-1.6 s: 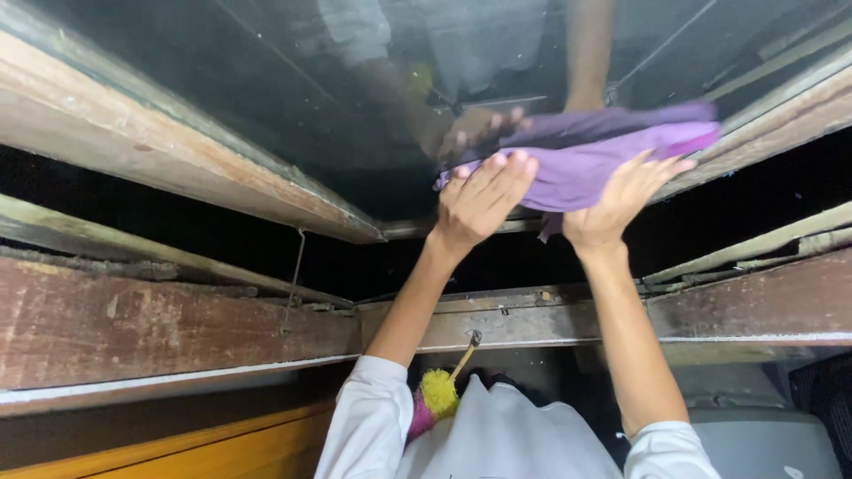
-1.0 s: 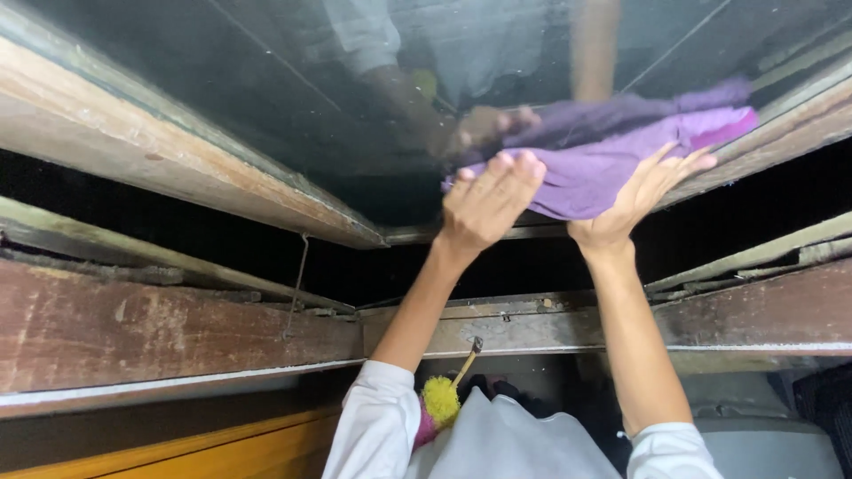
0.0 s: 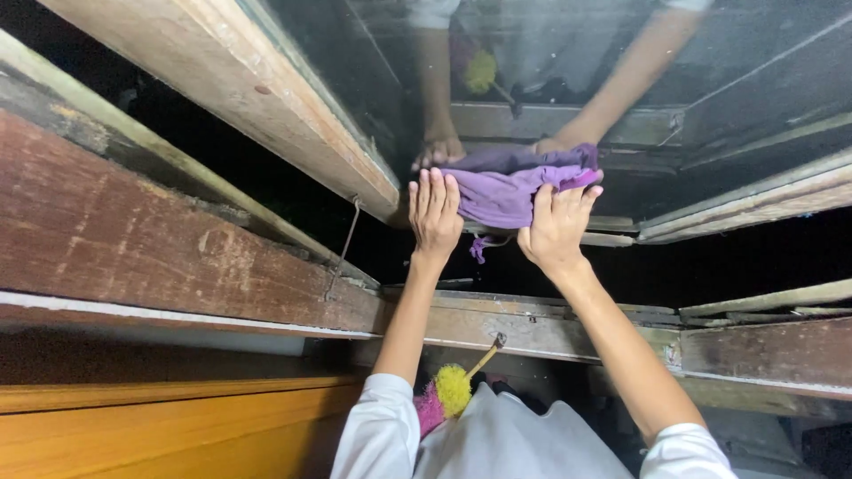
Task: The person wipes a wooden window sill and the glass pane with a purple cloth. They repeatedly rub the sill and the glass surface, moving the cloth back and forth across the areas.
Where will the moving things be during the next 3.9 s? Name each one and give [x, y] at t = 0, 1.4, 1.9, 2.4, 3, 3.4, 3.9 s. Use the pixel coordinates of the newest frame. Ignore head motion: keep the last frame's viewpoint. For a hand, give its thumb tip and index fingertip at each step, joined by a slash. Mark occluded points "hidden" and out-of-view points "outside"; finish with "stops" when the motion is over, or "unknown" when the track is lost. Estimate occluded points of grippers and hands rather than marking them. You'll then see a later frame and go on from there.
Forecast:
purple cloth: [510, 197] [626, 182] [670, 193] [659, 197] [565, 194] [521, 173] [495, 184]
left hand: [445, 196]/[454, 174] [544, 171]/[560, 167] [600, 179]/[637, 174] [592, 181]/[627, 177] [483, 194]/[510, 173] [435, 171]/[449, 149] [425, 183]/[435, 162]
right hand: [526, 207]/[546, 182] [645, 206]/[710, 162] [691, 217]/[757, 182] [678, 221]/[741, 187] [580, 203]/[624, 179] [533, 186]/[582, 154] [504, 195]/[542, 165]

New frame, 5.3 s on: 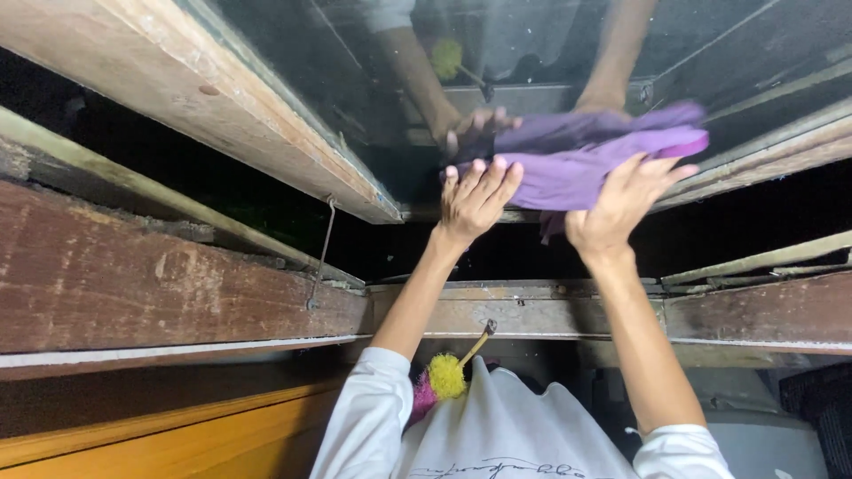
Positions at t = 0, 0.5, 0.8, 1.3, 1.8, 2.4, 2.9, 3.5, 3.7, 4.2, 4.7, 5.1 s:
purple cloth: [575, 176] [581, 190] [655, 168] [641, 165] [566, 176] [523, 174] [490, 187] [476, 202] [480, 204] [494, 219] [506, 200] [506, 157]
left hand: [499, 189]/[522, 169] [526, 184]/[556, 175] [582, 161]/[621, 163] [551, 182]/[587, 164] [491, 185]/[520, 164] [447, 183]/[468, 159] [420, 189]/[434, 171] [414, 203]/[424, 185] [414, 196]/[421, 184] [423, 210]/[430, 183] [426, 213]/[434, 206] [477, 217]/[445, 146]
right hand: [579, 175]/[644, 148] [600, 207]/[646, 176] [638, 187]/[744, 152] [643, 169]/[710, 141] [578, 184]/[629, 156] [529, 183]/[577, 152] [508, 192]/[531, 171] [526, 194]/[510, 185] [527, 215]/[514, 212] [554, 206]/[559, 202] [580, 200]/[594, 195] [527, 160]/[589, 135]

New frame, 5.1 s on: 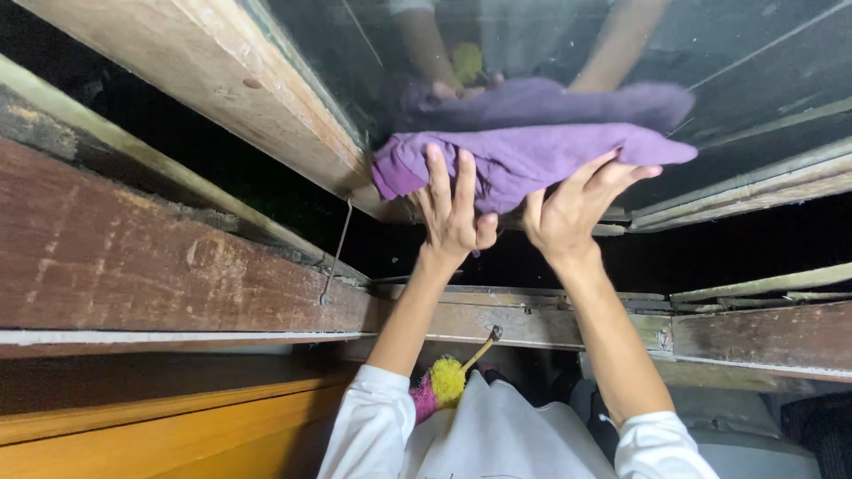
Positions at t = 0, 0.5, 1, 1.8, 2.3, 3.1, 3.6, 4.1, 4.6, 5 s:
purple cloth: [526, 162] [526, 185] [548, 194] [641, 184] [619, 188] [515, 174] [468, 186] [465, 217] [475, 213] [518, 191]
left hand: [494, 221]/[468, 148] [482, 190]/[477, 173] [505, 204]/[510, 182] [584, 194]/[606, 168] [568, 199]/[584, 177] [467, 194]/[444, 159] [452, 195]/[409, 168] [469, 225]/[432, 204] [473, 217]/[441, 191] [490, 190]/[477, 161]
right hand: [545, 167]/[610, 146] [563, 191]/[595, 167] [588, 202]/[622, 185] [693, 203]/[770, 180] [672, 191]/[740, 175] [571, 175]/[622, 148] [513, 190]/[524, 162] [512, 217]/[494, 201] [537, 212]/[519, 193] [626, 183]/[627, 156]

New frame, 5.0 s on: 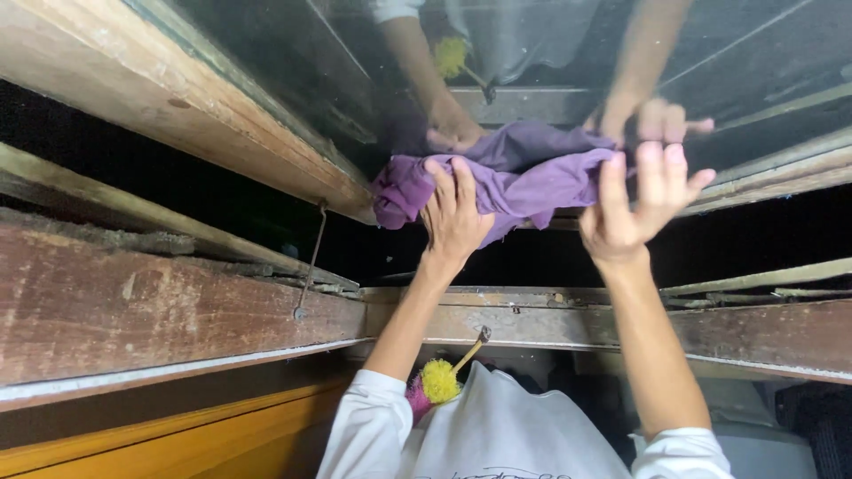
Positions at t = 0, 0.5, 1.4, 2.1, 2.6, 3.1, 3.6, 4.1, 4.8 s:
purple cloth: [499, 193] [476, 195] [483, 176] [525, 187] [559, 203] [621, 189] [571, 205] [499, 211] [444, 211]
left hand: [473, 191]/[457, 161] [464, 195]/[469, 167] [469, 181]/[453, 141] [504, 196]/[492, 171] [538, 210]/[537, 188] [590, 198]/[602, 172] [543, 215]/[548, 191] [482, 217]/[465, 190] [443, 228]/[406, 188]
right hand: [609, 183]/[610, 154] [530, 254]/[534, 222] [533, 178]/[563, 159] [580, 186]/[617, 160] [615, 199]/[664, 180] [681, 196]/[768, 180] [629, 206]/[675, 187] [541, 205]/[554, 177] [480, 211]/[470, 181]

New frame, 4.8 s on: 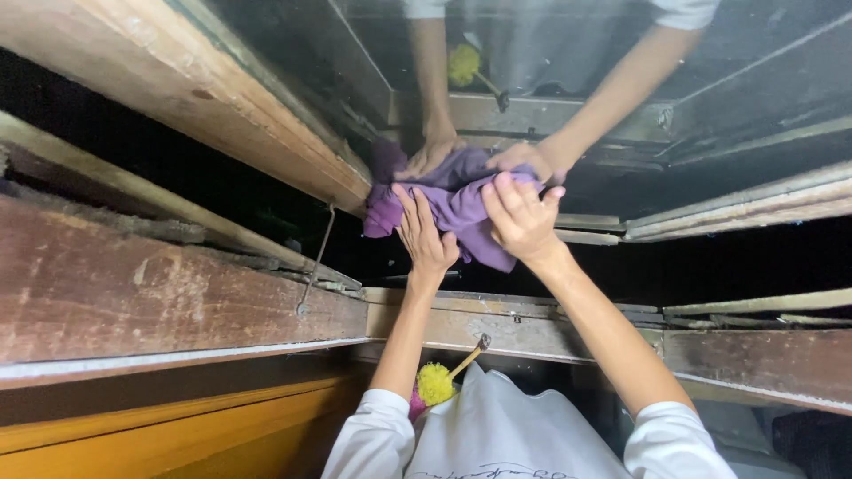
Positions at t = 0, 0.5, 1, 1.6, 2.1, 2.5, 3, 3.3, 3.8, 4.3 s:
purple cloth: [455, 214] [466, 227] [501, 226] [540, 243] [504, 251] [458, 249] [525, 217] [535, 191] [520, 211] [534, 209]
left hand: [452, 231]/[418, 189] [475, 237]/[448, 210] [501, 239]/[483, 207] [437, 231]/[459, 216] [459, 233]/[475, 226] [473, 239]/[482, 232] [453, 248]/[460, 205] [486, 210]/[467, 183] [487, 215]/[471, 193] [495, 213]/[475, 188]
right hand: [491, 216]/[483, 185] [515, 238]/[497, 215] [573, 223]/[586, 226] [644, 225]/[642, 215] [630, 225]/[627, 214] [488, 280]/[497, 265] [597, 238]/[610, 216] [557, 193]/[630, 178] [546, 205]/[604, 197] [557, 198]/[623, 194]

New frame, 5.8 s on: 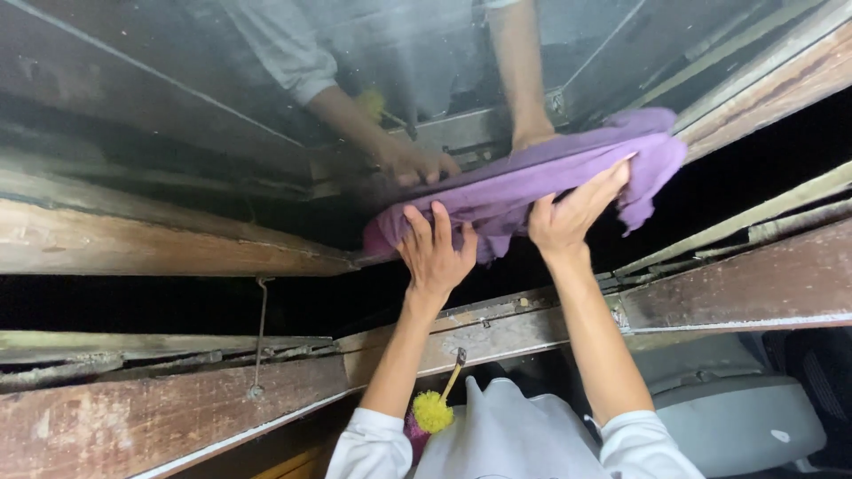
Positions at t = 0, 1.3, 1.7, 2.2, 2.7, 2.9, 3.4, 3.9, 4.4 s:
purple cloth: [522, 194] [446, 219] [448, 262] [414, 354] [388, 362] [409, 347] [400, 355] [392, 361] [458, 335]
left hand: [465, 225]/[441, 201] [392, 232]/[367, 219] [385, 291]/[380, 289] [397, 359]/[392, 344] [390, 380]/[365, 358] [419, 358]/[398, 334] [405, 371]/[387, 344] [389, 380]/[375, 355] [456, 347]/[454, 325]
right hand: [554, 177]/[623, 157] [480, 194]/[539, 175] [474, 259]/[476, 236] [423, 342]/[426, 327] [419, 364]/[398, 345] [444, 352]/[433, 340] [435, 355]/[417, 343] [416, 359]/[396, 348] [496, 337]/[473, 330]

